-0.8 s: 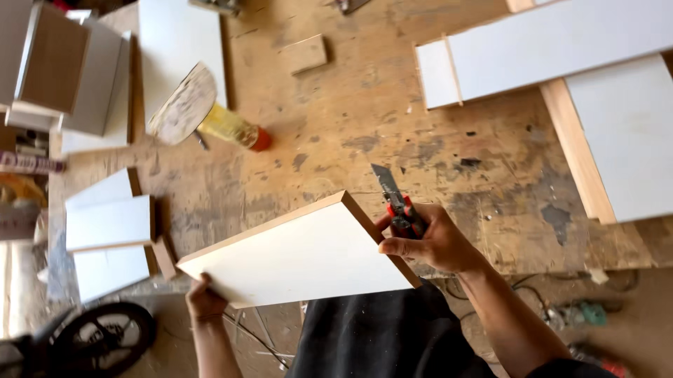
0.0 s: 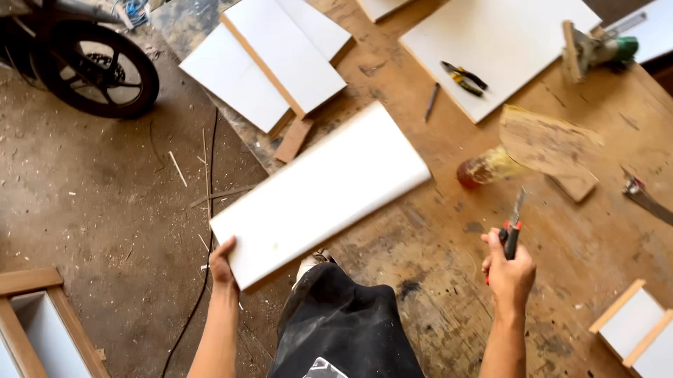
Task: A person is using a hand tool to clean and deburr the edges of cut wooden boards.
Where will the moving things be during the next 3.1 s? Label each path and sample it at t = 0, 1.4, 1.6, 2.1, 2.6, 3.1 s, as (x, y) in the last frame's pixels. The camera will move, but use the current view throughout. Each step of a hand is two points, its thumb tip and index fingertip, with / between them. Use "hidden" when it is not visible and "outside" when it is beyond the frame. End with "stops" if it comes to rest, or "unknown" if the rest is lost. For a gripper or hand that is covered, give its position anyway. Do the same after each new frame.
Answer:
red and black utility knife: (511, 235) (454, 367) outside outside outside outside
long white board with wood edge: (658, 357) (658, 357) (658, 357) (658, 357) outside outside
left hand: (237, 236)/(239, 228) (318, 157)/(317, 148) (404, 227)/(406, 218) (632, 340)/(612, 325) (638, 335)/(631, 317) (631, 330)/(618, 309)
right hand: (489, 235)/(485, 237) (447, 346)/(448, 351) (526, 371)/(521, 374) outside outside outside

